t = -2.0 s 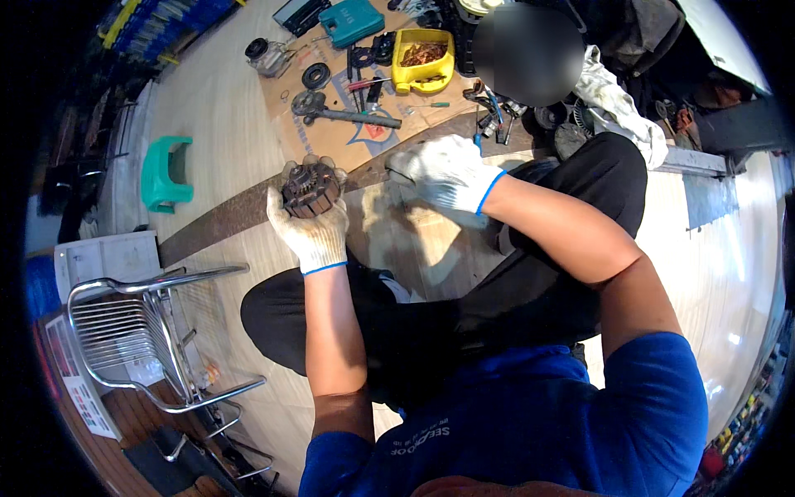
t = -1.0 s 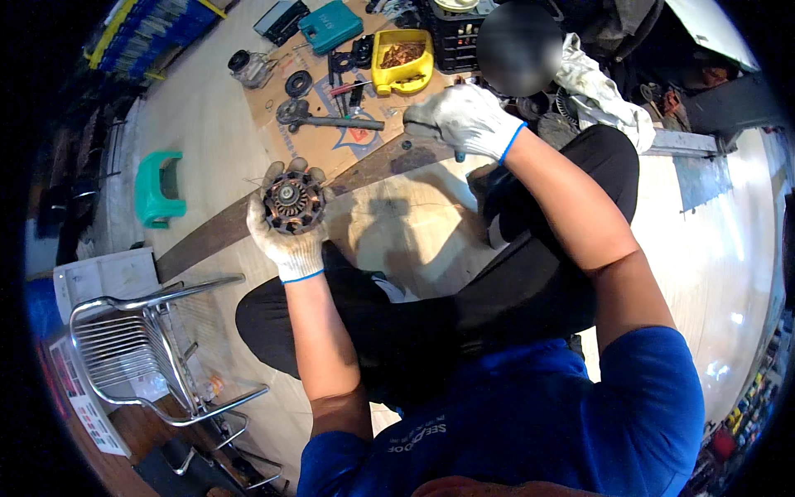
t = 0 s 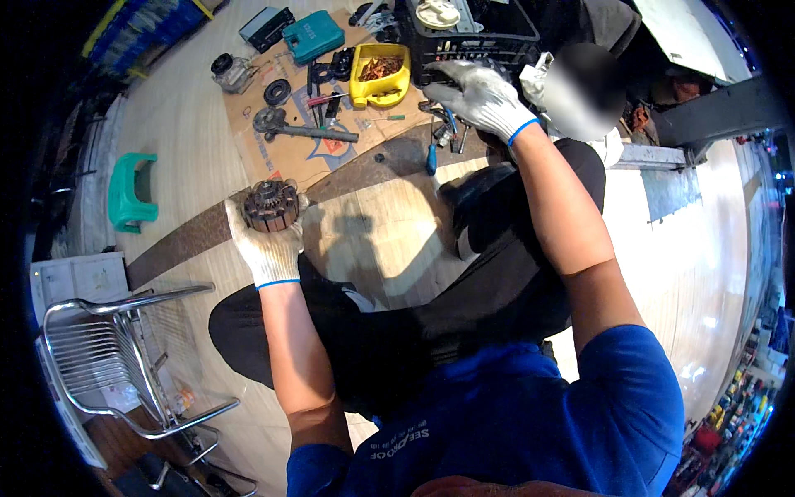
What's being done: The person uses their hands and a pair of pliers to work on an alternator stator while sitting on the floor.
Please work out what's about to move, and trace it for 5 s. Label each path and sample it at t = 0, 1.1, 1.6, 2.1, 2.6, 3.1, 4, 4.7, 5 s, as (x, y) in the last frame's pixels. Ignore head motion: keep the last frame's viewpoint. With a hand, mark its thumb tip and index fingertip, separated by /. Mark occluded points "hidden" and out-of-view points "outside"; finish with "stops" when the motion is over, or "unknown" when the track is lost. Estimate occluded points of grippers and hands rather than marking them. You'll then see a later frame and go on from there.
round slotted metal stator with copper windings: (271, 205) (296, 210) (293, 220) (324, 207) (325, 210) (336, 217) (330, 197) (307, 207) (309, 208)
yellow-handled pliers: hidden hidden hidden (325, 183) (332, 188) hidden hidden (353, 173) (352, 183)
left hand: (226, 202)/(256, 181) (242, 208)/(280, 181) (240, 214)/(278, 189) (271, 190)/(304, 172) (297, 190)/(322, 181) (312, 186)/(334, 182) (280, 181)/(316, 167) (257, 203)/(297, 176) (258, 201)/(301, 174)
right hand: (425, 92)/(434, 65) (379, 99)/(389, 98) (365, 86)/(368, 86) (353, 202)/(319, 182) (348, 213)/(327, 175) (361, 214)/(348, 181) (359, 127)/(337, 111) (370, 179)/(349, 148) (360, 187)/(345, 159)

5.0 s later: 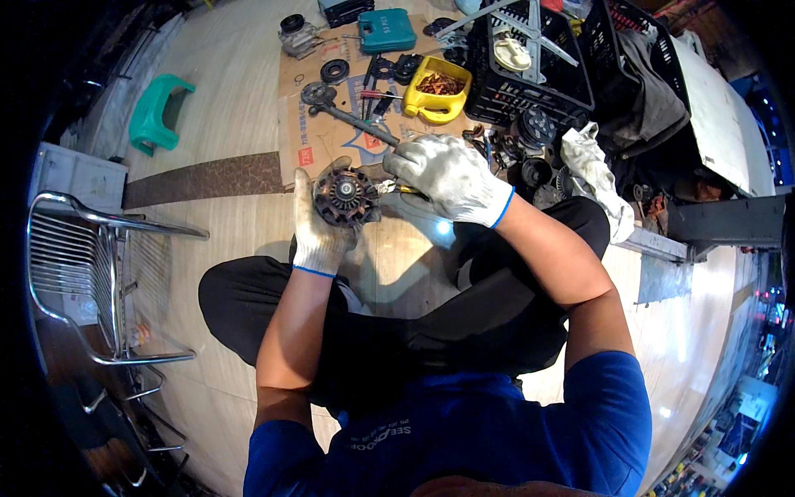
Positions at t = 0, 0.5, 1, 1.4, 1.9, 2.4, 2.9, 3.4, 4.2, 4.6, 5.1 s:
round slotted metal stator with copper windings: (344, 196) (345, 193) (343, 199) (333, 201) (326, 197) (321, 197) (315, 198) (320, 198) (330, 196) (324, 196) (340, 160)
yellow-handled pliers: (397, 188) (395, 188) (394, 187) (393, 191) (394, 195) (396, 196) (393, 195) (392, 195) (390, 194) (419, 137) (460, 130)
right hand: (404, 194)/(399, 163) (404, 184)/(395, 164) (411, 181)/(395, 162) (399, 202)/(387, 166) (390, 206)/(386, 168) (388, 208)/(389, 171) (388, 207)/(386, 169) (391, 207)/(389, 171) (391, 202)/(401, 180) (420, 159)/(426, 135) (455, 142)/(469, 137)

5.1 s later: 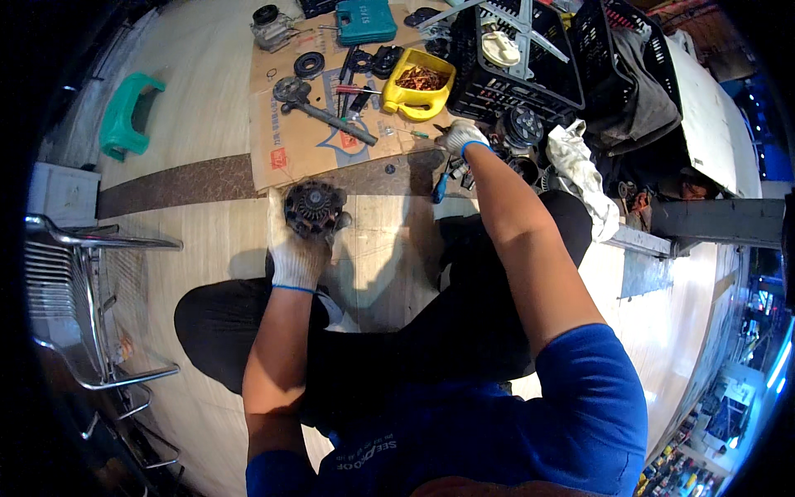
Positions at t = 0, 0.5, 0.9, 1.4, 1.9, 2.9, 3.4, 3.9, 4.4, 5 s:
round slotted metal stator with copper windings: (314, 207) (323, 197) (321, 205) (303, 221) (299, 183) (336, 155) (326, 190) (350, 171) stops
left hand: (267, 193)/(310, 181) (264, 203)/(314, 188) (269, 190)/(318, 191) (252, 190)/(298, 185) (238, 186)/(260, 186) (228, 186)/(248, 180) (199, 155)/(210, 142) (289, 180)/(273, 152) (276, 104)/(281, 107) (190, 140)/(235, 102)
right hand: (436, 142)/(450, 136) (418, 111)/(427, 111) (343, 112)/(346, 94) (330, 224)/(282, 202) (316, 199)/(299, 166) (340, 148)/(339, 138) (330, 199)/(338, 189) (404, 229)/(399, 225) (493, 103)/(500, 81) (395, 134)/(401, 128)

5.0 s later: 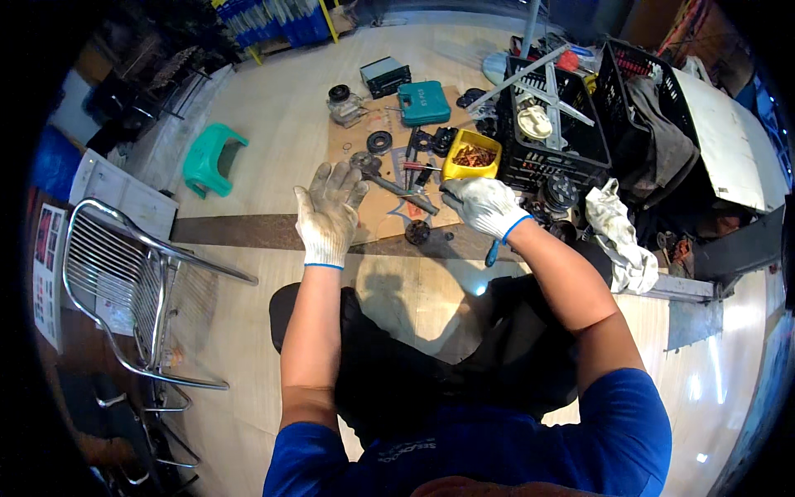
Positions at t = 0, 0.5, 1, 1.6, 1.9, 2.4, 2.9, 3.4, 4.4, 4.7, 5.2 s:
left hand: (295, 187)/(330, 165) (316, 182)/(330, 175) (377, 194)/(391, 185) (397, 221)/(406, 216) (398, 231)/(400, 218) (396, 202)/(408, 202) (402, 223)/(416, 215) (377, 197)/(395, 191) (370, 196)/(392, 192) (374, 198)/(396, 193) (389, 197)/(408, 189)
right hand: (450, 199)/(455, 195) (462, 231)/(455, 208) (425, 226)/(433, 220) (427, 239)/(427, 217) (423, 246)/(427, 230) (416, 238)/(426, 213) (418, 247)/(429, 239) (416, 240)/(424, 214) (409, 255)/(418, 237) (408, 252)/(418, 237) (423, 240)/(433, 237)

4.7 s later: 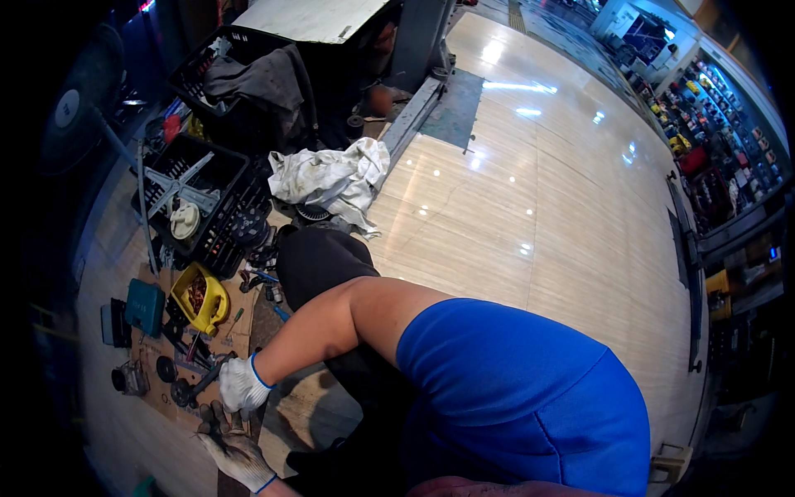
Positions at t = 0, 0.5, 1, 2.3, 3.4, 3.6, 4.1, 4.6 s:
left hand: (194, 437)/(196, 412) (194, 427)/(193, 402) (206, 426)/(202, 411) (201, 425)/(202, 418) (194, 435)/(194, 430) (196, 434)/(197, 429) (191, 441)/(185, 422) (195, 435)/(192, 423)
right hand: (250, 419)/(241, 401) (240, 405)/(243, 388) (236, 423)/(226, 411) (236, 416)/(234, 410) (242, 417)/(236, 415) (249, 412)/(249, 411) (231, 417)/(231, 409) (235, 422)/(231, 412)

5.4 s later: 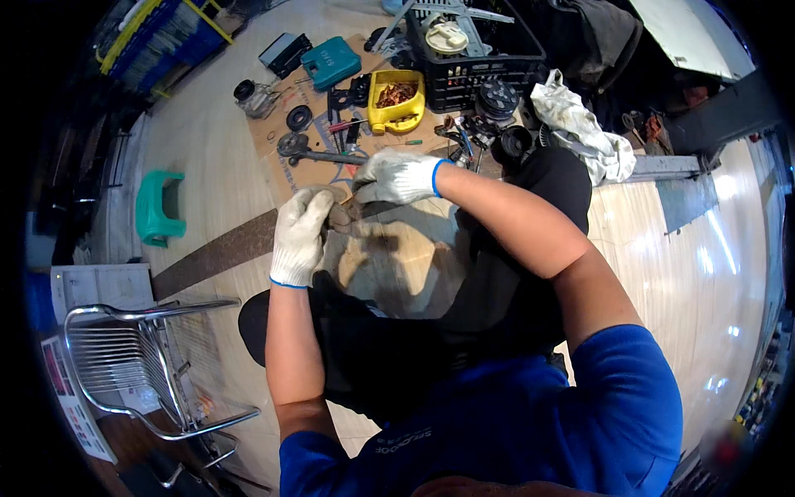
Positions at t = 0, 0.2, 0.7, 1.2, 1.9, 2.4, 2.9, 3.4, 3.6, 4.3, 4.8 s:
left hand: (325, 193)/(333, 196) (350, 195)/(355, 197) (339, 192)/(332, 193) (345, 192)/(342, 192) (310, 175)/(309, 177) (306, 176)/(309, 173) (299, 180)/(306, 172) (303, 183)/(312, 171) (309, 185)/(330, 174) (317, 184)/(331, 171) (315, 180)/(333, 159)
right hand: (363, 200)/(362, 187) (368, 192)/(364, 180) (361, 191)/(363, 185) (348, 183)/(359, 176) (334, 185)/(337, 174) (334, 194)/(337, 186) (329, 201)/(330, 194) (330, 205)/(334, 199) (338, 209)/(340, 204) (351, 206)/(348, 195) (349, 185)/(344, 180)

